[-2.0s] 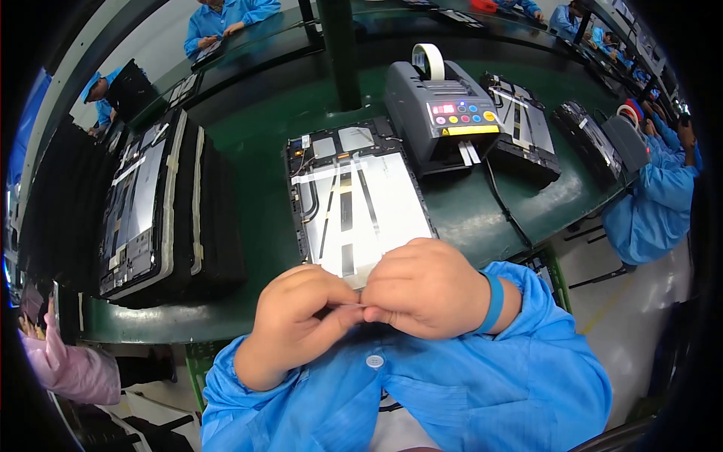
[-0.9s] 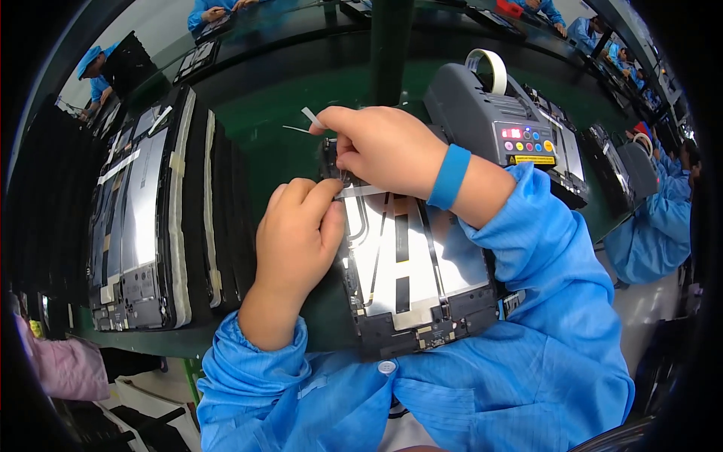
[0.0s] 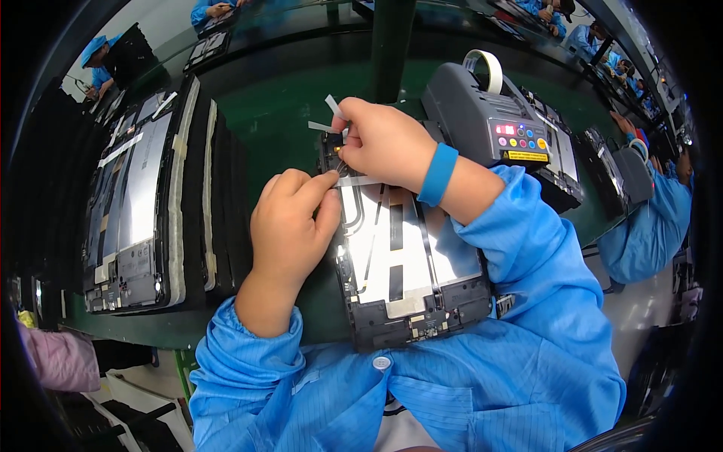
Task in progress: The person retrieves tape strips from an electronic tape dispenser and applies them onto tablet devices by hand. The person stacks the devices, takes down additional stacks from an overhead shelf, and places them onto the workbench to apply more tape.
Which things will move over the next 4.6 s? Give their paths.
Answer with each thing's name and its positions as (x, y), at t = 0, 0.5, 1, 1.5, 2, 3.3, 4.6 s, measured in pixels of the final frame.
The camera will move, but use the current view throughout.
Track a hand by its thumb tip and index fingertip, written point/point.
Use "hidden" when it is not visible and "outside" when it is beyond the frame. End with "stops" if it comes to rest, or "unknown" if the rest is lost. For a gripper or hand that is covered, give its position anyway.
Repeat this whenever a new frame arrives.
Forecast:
short white tape strip: (320, 127) (329, 125) (335, 148) (340, 172) (341, 173) (351, 140) hidden
short white tape strip: (334, 106) (347, 106) (324, 142) (349, 133) (352, 133) (359, 89) (341, 111)
left hand: (331, 195)/(332, 180) (329, 195)/(341, 167) (332, 192)/(341, 168) (332, 193)/(337, 169) (332, 192)/(338, 169) (334, 190)/(345, 166) (337, 160)/(335, 158)
right hand: (350, 151)/(342, 132) (356, 154)/(351, 129) (343, 169)/(340, 156) (346, 166)/(352, 157) (348, 160)/(353, 156) (365, 132)/(362, 119) (366, 144)/(343, 134)

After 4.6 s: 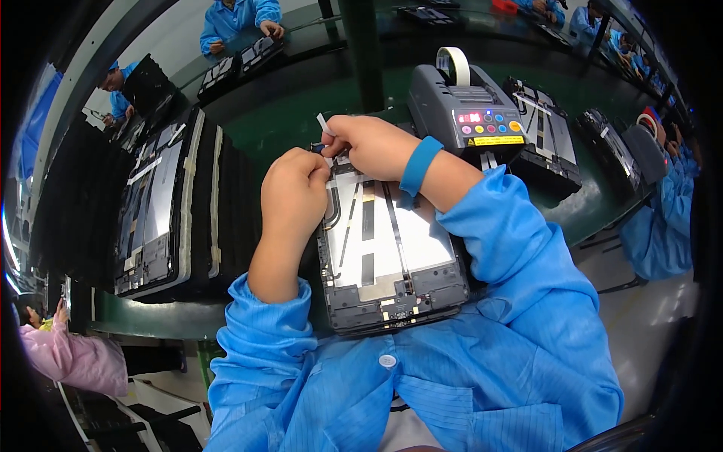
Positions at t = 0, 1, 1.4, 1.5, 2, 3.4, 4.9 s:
short white tape strip: (324, 124) (325, 112) (302, 129) (310, 118) (321, 121) (324, 136) (324, 119)
left hand: (323, 168)/(322, 166) (306, 170)/(308, 163) (322, 187)/(323, 178) (322, 188)/(324, 176) (332, 197)/(330, 171) (319, 196)/(319, 177) (317, 171)/(315, 173)
right hand: (349, 151)/(329, 144) (347, 151)/(326, 136) (328, 156)/(315, 144) (327, 150)/(320, 139) (334, 153)/(329, 143) (333, 160)/(335, 152) (327, 150)/(327, 140)

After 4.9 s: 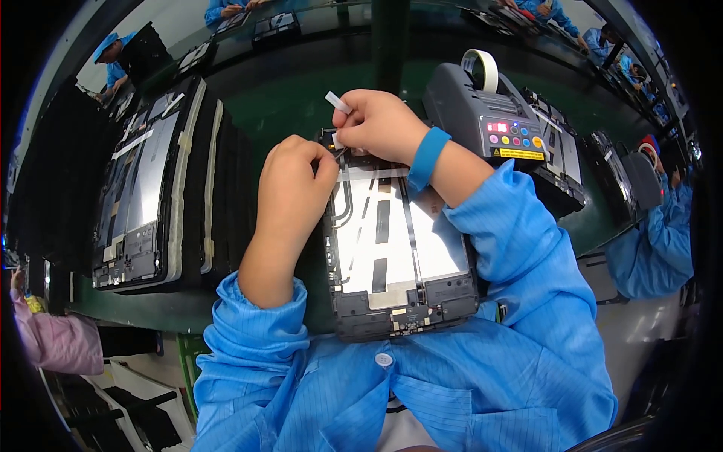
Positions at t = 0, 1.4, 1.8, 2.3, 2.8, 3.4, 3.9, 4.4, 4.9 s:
short white tape strip: (339, 104) hidden (340, 107) (339, 107) (340, 110) (345, 106) (342, 121) (332, 160) (353, 148)
left hand: (327, 159)/(323, 161) (304, 179)/(320, 167) (312, 181)/(328, 167) (313, 178)/(330, 161) (317, 179)/(335, 160) (316, 183)/(339, 158) (312, 181)/(335, 157) (324, 176)/(340, 156) (326, 223)/(339, 189)

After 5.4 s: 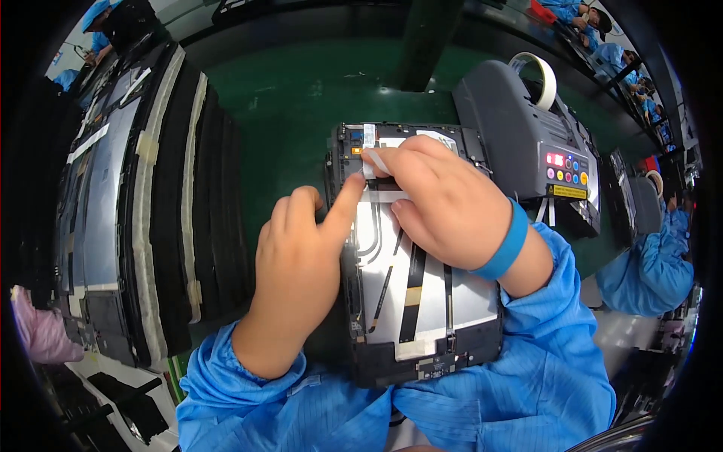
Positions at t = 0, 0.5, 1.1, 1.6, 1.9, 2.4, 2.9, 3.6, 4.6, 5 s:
short white tape strip: (369, 149) (363, 144) (314, 202) (347, 239) (347, 239) hidden hidden hidden hidden (311, 222)
short white tape strip: (378, 162) (540, 232) (469, 262) (452, 330) (469, 262) (480, 160) (419, 177) (420, 192) (433, 187) (433, 217)
open-backed tablet: (418, 251) (418, 251) (380, 298) (389, 307) (389, 307) (389, 307) (389, 307) (389, 307) (389, 307) (382, 308)
left hand: (332, 228)/(353, 181) (263, 211)/(285, 168) (290, 285)/(269, 220) (444, 346)/(436, 339) (451, 316)/(461, 303) (395, 215)/(414, 199) (392, 210)/(404, 193) (408, 183)/(411, 177) (377, 230)/(403, 196) (365, 423)/(288, 312)
right hand: (405, 202)/(371, 160) (497, 280)/(515, 227) (448, 315)/(440, 266) (451, 341)/(452, 324) (482, 309)/(486, 295) (477, 206)/(479, 178) (455, 212)/(438, 192) (434, 190)/(436, 182) (439, 184)/(441, 181) (457, 343)/(466, 260)

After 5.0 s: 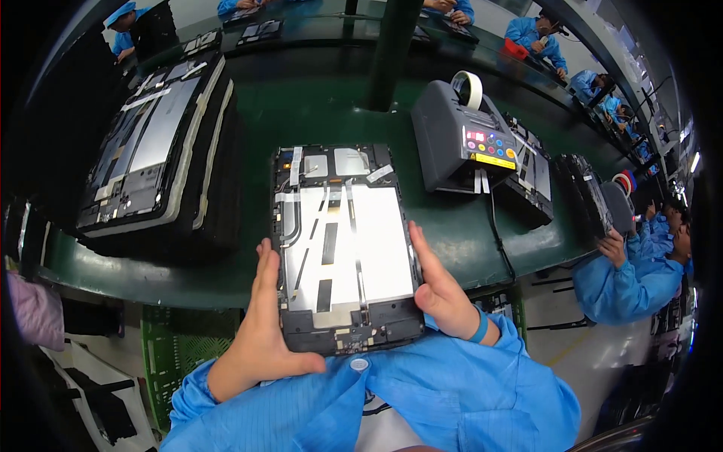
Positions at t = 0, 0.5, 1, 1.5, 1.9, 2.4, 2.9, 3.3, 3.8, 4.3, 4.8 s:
short white tape strip: (296, 165) (263, 96) (225, 120) (120, 31) (139, 66) hidden hidden hidden hidden hidden hidden
short white tape strip: (380, 173) (416, 122) (409, 147) (191, 7) (193, 43) hidden hidden hidden hidden hidden hidden
open-backed tablet: (342, 243) (332, 209) (321, 211) (115, 110) (133, 123) (145, 114) (127, 117) (128, 108) (150, 71) (159, 66) (159, 66)
tall stack of tablets and foam pads: (164, 158) (164, 158) (164, 158) (164, 158) (164, 158) (164, 158) (169, 156) (164, 150) (172, 107) (177, 104) (177, 104)
left hand: (327, 366)/(269, 246) (312, 367)/(241, 261) (307, 365)/(229, 304) (60, 248)/(65, 107) (87, 208)/(99, 125) (138, 259)/(98, 237) (211, 251)/(200, 253) (211, 241)/(195, 243) (210, 189)/(196, 193) (455, 283)/(473, 261) (507, 194)/(482, 167)
right hand: (410, 284)/(416, 225) (400, 324)/(441, 217) (385, 343)/(434, 233) (150, 129)/(214, 58) (150, 132)/(209, 73) (368, 231)/(350, 170) (513, 219)/(511, 217) (547, 201)/(553, 210) (527, 186)/(542, 200) (524, 190)/(532, 199) (517, 185)/(534, 196)

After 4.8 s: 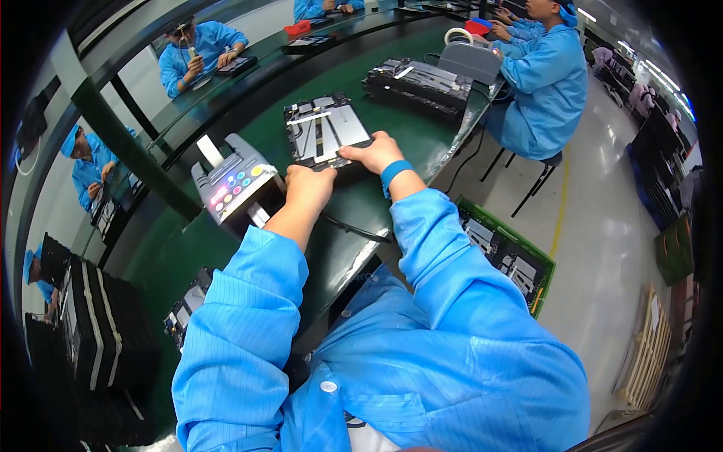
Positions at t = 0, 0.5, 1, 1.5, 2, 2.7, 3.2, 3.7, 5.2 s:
short stack of open-backed tablets: (327, 133) (381, 164) (303, 151) (194, 357) (216, 354) (179, 295) (172, 294) stops
left hand: (332, 173)/(299, 172) (378, 201)/(356, 194) (278, 263)/(238, 215) (235, 429)/(207, 411) (246, 447)/(235, 405) (184, 364)/(184, 345) (98, 261)/(73, 219) (99, 39)/(102, 28) unknown
right hand: (341, 152)/(374, 138) (424, 175)/(426, 169) (434, 201)/(424, 146) (267, 376)/(257, 320) (319, 404)/(287, 337) (236, 319)/(237, 284) (213, 38)/(206, 53) (132, 14)/(133, 30) outside

